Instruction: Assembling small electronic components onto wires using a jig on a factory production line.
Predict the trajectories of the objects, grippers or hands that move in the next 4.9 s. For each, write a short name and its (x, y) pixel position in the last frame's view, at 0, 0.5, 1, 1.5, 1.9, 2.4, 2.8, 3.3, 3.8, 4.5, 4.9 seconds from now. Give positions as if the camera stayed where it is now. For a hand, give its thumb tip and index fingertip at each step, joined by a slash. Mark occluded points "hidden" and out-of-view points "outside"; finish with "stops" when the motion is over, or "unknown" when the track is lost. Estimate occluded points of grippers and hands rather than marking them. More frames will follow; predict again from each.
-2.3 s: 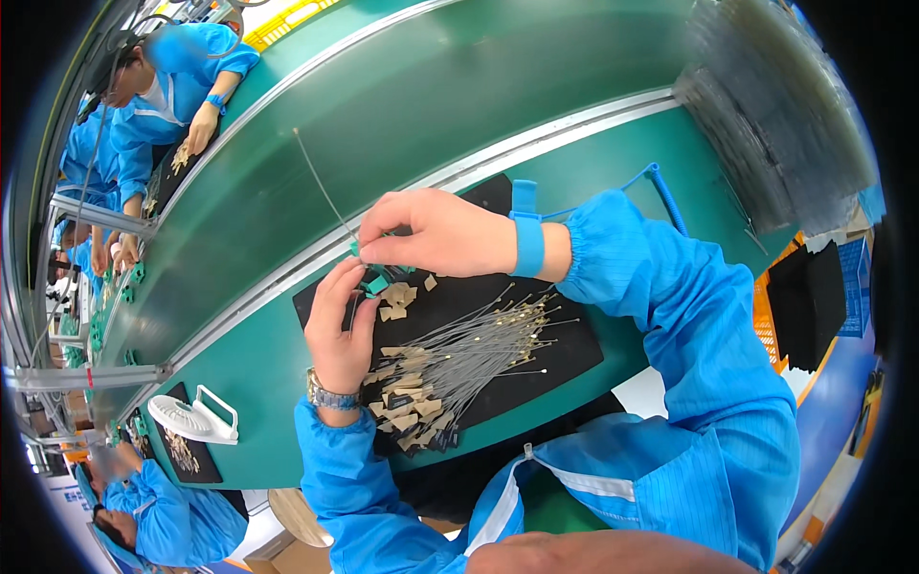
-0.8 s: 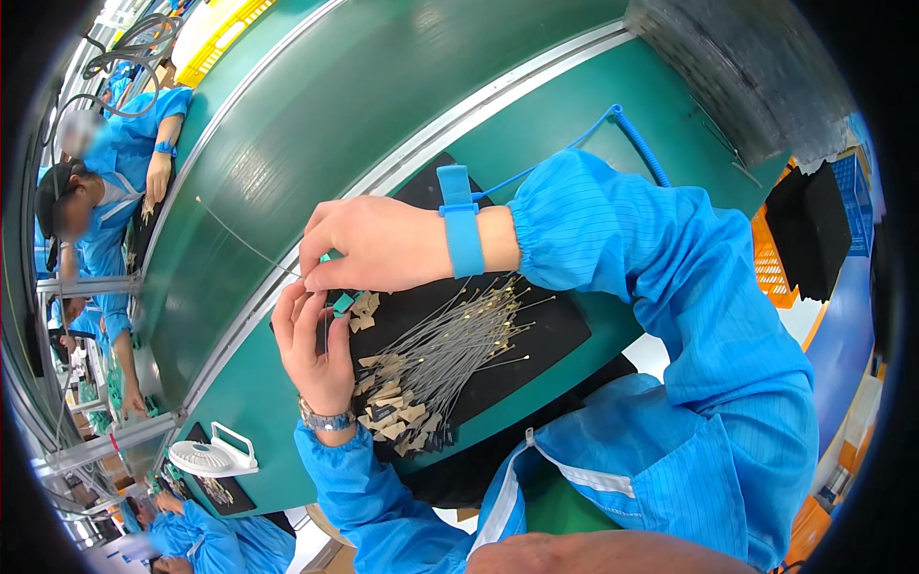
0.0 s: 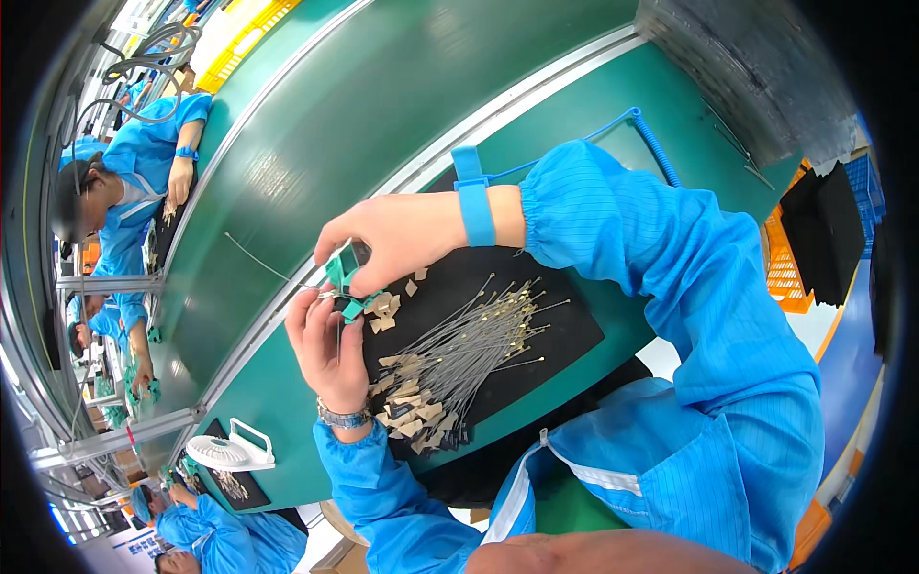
green plastic housing with wires: (343, 277) (329, 167) (368, 71) (378, 64) (389, 56) (389, 56) hidden hidden hidden hidden hidden
thin grey wire with black tab: hidden hidden hidden (342, 375) (283, 319) (336, 253) (341, 267) (325, 204) (335, 201) (324, 209) (331, 205)
left hand: (353, 321)/(330, 298) (331, 323)/(282, 292) (359, 419)/(347, 392) (300, 398)/(297, 392) (273, 334)/(274, 329) (337, 276)/(331, 274) (327, 274)/(323, 272) (350, 284)/(337, 274) (342, 290)/(334, 277) (347, 295)/(338, 290) (347, 297)/(333, 283)
right hand: (365, 291)/(330, 261) (344, 180)/(325, 142) (366, 83)/(368, 45) (378, 113)/(362, 82) (354, 240)/(356, 236) (365, 212)/(363, 212) (362, 270)/(361, 262) (339, 262)/(336, 266) (336, 269)/(326, 265) (340, 275)/(337, 273) (339, 273)/(334, 269)

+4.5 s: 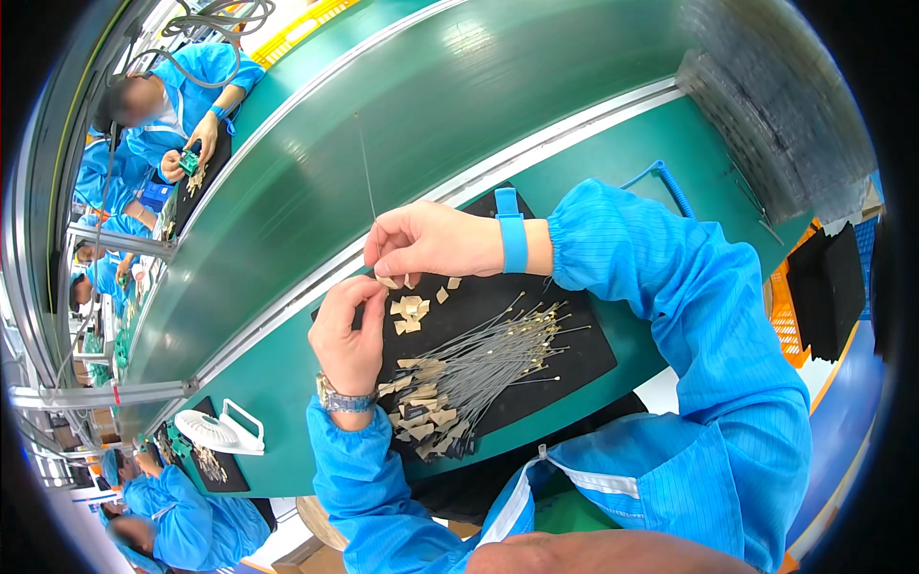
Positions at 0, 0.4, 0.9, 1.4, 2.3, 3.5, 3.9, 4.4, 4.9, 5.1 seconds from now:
thin grey wire with black tab: (372, 204) (379, 202) (384, 206) (380, 206) (369, 216) (354, 244) (355, 247) (356, 247) (352, 242) (349, 243)
small tan backing paper: (388, 283) (381, 282) (382, 282) (381, 282) hidden hidden hidden (375, 283) (382, 263) (385, 291)
left hand: (379, 292)/(372, 285) (378, 294)/(367, 278) (374, 293)/(371, 286) (377, 293)/(370, 283) (382, 295)/(379, 289) (370, 291)/(365, 282) (376, 293)/(373, 287) (377, 294)/(374, 288) (373, 293)/(369, 286) (360, 293)/(347, 275)
right hand: (379, 270)/(374, 268) (378, 269)/(372, 264) (379, 272)/(375, 270) (379, 273)/(375, 266) (386, 282)/(383, 272) (383, 281)/(379, 270) (385, 280)/(381, 273) (385, 278)/(388, 270) (390, 268)/(394, 258) (399, 289)/(403, 280)

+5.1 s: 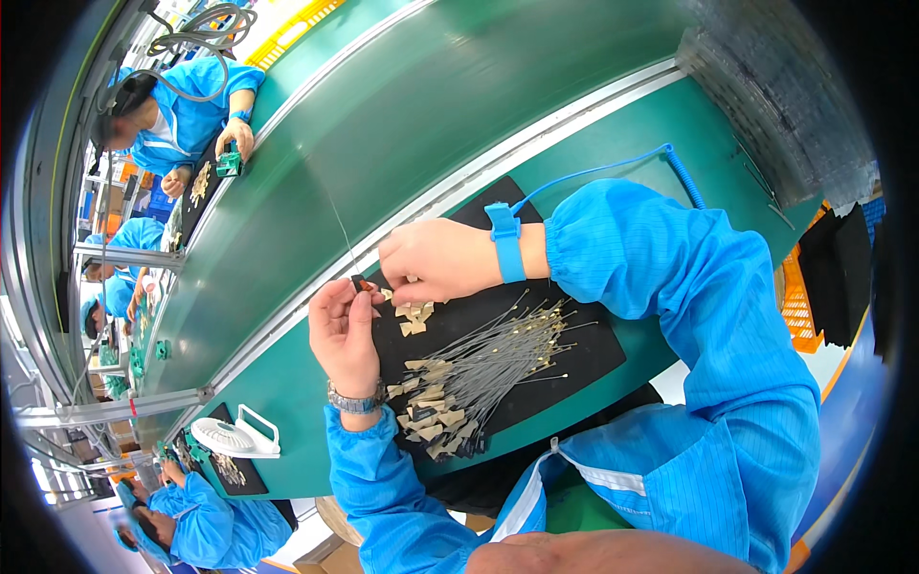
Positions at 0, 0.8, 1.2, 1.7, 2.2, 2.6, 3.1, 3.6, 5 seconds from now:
thin grey wire with black tab: (349, 247) (369, 231) (380, 223) (382, 210) (374, 224) (372, 231) (378, 231) (371, 228) (414, 159)
left hand: (362, 296)/(349, 279) (299, 407)/(293, 386) unknown
right hand: (401, 290)/(405, 281) (381, 234)/(382, 233) (387, 236)/(389, 236) (391, 235)/(393, 235) (387, 237)/(388, 237) (376, 234)/(376, 234) (383, 236)/(381, 235) (382, 244)/(383, 243) (405, 163)/(406, 162)

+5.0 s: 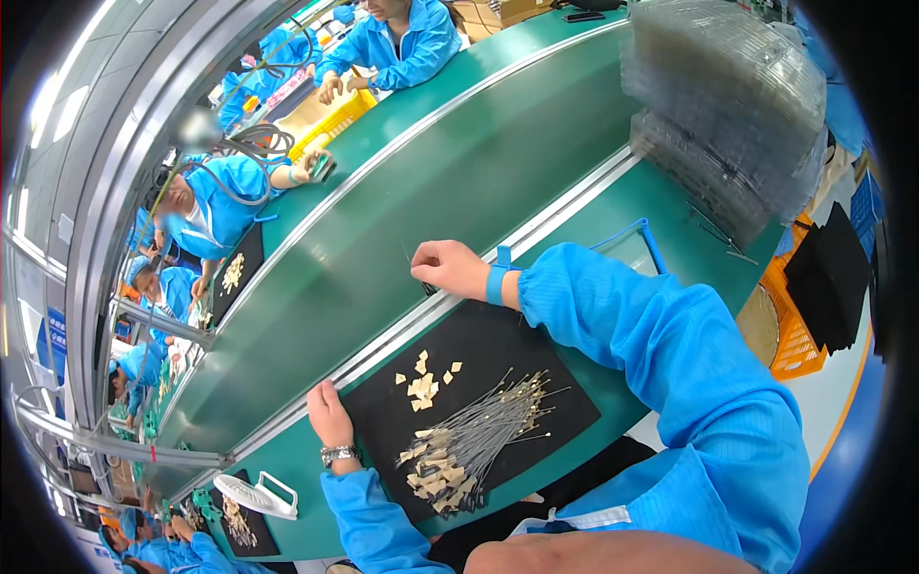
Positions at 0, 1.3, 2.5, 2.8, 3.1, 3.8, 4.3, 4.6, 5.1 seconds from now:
left hand: (326, 383)/(330, 383) outside outside (234, 560)/(216, 550) (316, 412)/(312, 425) (314, 401)/(315, 398) (325, 409)/(324, 401) (320, 413)/(319, 405) (327, 416)/(326, 410)

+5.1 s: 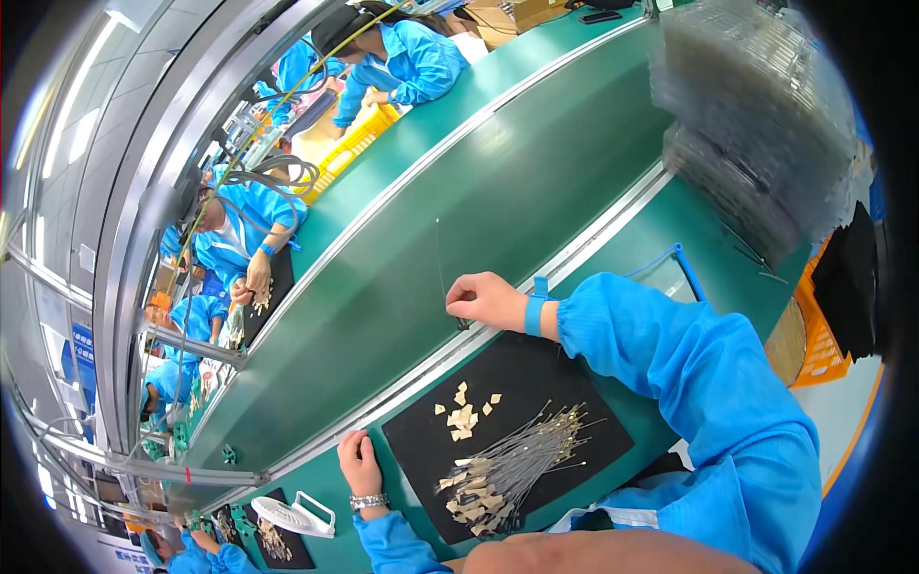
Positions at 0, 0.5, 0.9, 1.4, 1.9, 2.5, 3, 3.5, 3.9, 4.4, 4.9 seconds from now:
thin grey wire with black tab: (445, 287) (458, 301) (459, 299) (463, 295) (464, 295) (459, 301) stops
left hand: (365, 442)/(364, 436) (373, 434)/(370, 430) stops
right hand: (450, 311)/(451, 307) (456, 307)/(456, 303) (462, 300)/(462, 298) (464, 296)/(465, 295) (465, 295)/(466, 295) (462, 304)/(462, 301) stops

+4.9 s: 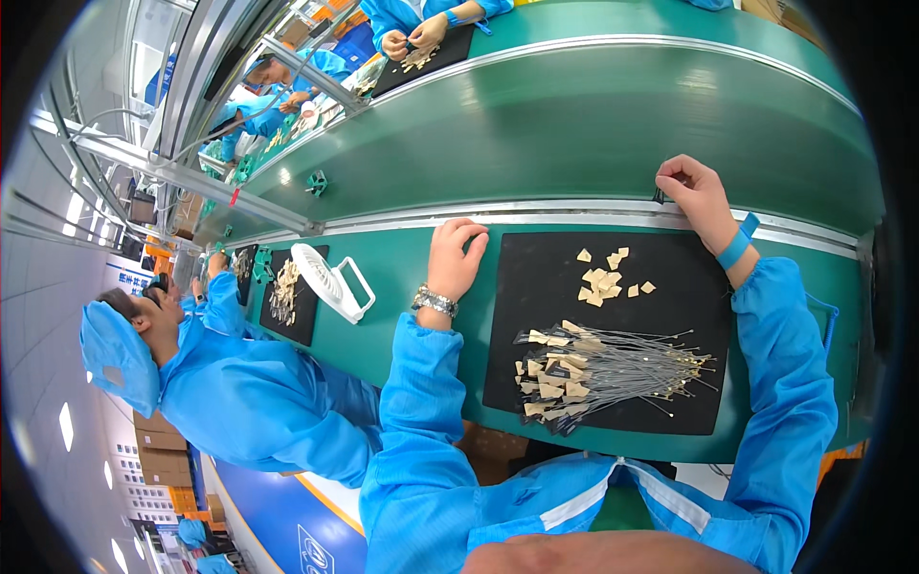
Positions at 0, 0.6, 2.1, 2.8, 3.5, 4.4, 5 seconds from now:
thin grey wire with black tab: (661, 177) (661, 176) (659, 178) (657, 177) (676, 157) (633, 162) (633, 147)
green plastic housing with wires: (316, 182) (316, 182) (316, 182) (316, 182) (355, 155) (800, 167) hidden
left hand: (484, 238)/(483, 232) (485, 238)/(484, 232) (483, 239)/(483, 233) (383, 181)/(365, 173) (341, 173)/(335, 173) (522, 192)/(520, 189) (569, 195)/(571, 179)
right hand: (662, 180)/(662, 178) (662, 181)/(662, 179) (660, 182)/(661, 182) (659, 185)/(661, 185) (664, 195)/(666, 195) (634, 204)/(629, 201) (624, 224)/(624, 218)

